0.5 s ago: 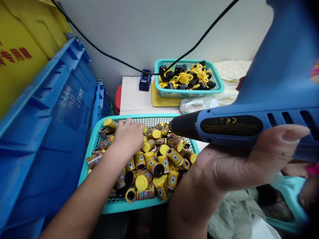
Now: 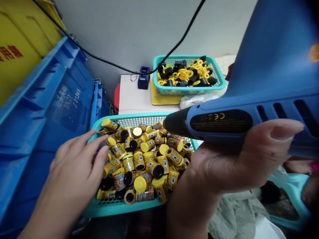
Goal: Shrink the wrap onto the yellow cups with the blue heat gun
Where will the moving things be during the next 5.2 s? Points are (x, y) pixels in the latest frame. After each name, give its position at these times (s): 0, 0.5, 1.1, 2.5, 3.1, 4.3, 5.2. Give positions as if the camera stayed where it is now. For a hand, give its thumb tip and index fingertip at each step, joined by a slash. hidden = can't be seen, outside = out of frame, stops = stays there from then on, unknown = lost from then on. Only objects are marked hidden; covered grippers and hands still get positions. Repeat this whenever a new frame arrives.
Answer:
blue heat gun: (259, 110) (265, 110) (298, 103) outside outside (304, 113) outside
teal basket of yellow cups: (140, 163) (137, 158) (121, 139) (130, 124) (141, 130) (146, 133) (146, 133)
yellow cup with printed wrap: hidden hidden hidden (167, 99) (118, 112) (89, 111) hidden
left hand: (105, 146)/(106, 137) (82, 165)/(86, 162) (77, 153)/(84, 149) (166, 105)/(167, 99) (118, 101)/(123, 100) (92, 107)/(87, 103) (127, 113)/(123, 113)
right hand: (282, 119)/(275, 94) (309, 122)/(299, 82) unknown

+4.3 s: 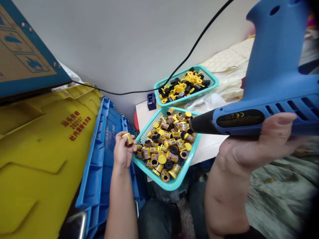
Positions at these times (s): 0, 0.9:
blue heat gun: (269, 106) (277, 108)
left hand: (130, 137)/(125, 135) (151, 134)/(148, 134)
right hand: (285, 114)/(310, 101) (294, 117)/(314, 98)

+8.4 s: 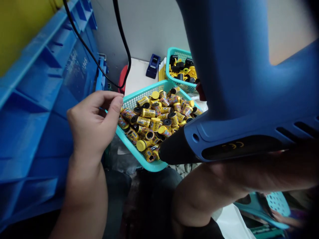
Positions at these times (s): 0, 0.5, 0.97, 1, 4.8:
left hand: (120, 98)/(122, 97) (118, 98)/(121, 96) (151, 125)/(152, 115) (156, 130)/(157, 117) (141, 134)/(145, 130)

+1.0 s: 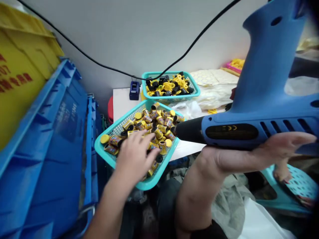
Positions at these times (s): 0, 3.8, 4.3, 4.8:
blue heat gun: (259, 121) hidden (226, 116) (235, 119)
left hand: (157, 147)/(154, 135) (144, 156)/(146, 151) (127, 139)/(127, 137) (122, 139)/(123, 136)

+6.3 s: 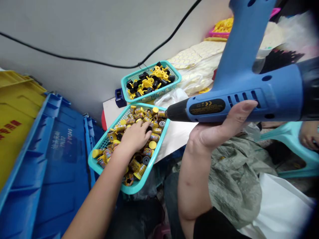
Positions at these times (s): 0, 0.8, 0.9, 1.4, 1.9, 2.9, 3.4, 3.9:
blue heat gun: (232, 96) (188, 95) (181, 94) (209, 95) (200, 93) (192, 100) (206, 98) (220, 96)
left hand: (152, 131)/(151, 125) (124, 143)/(127, 142) (121, 144)/(125, 142) (149, 141)/(153, 137) (138, 149)/(145, 143) (126, 148)/(129, 144) (152, 134)/(157, 134) (148, 137)/(150, 137)
right hand: (248, 101)/(264, 84) (209, 97)/(206, 77) (198, 97)/(198, 79) (227, 98)/(234, 77) (219, 103)/(228, 79) (218, 97)/(214, 63) unknown

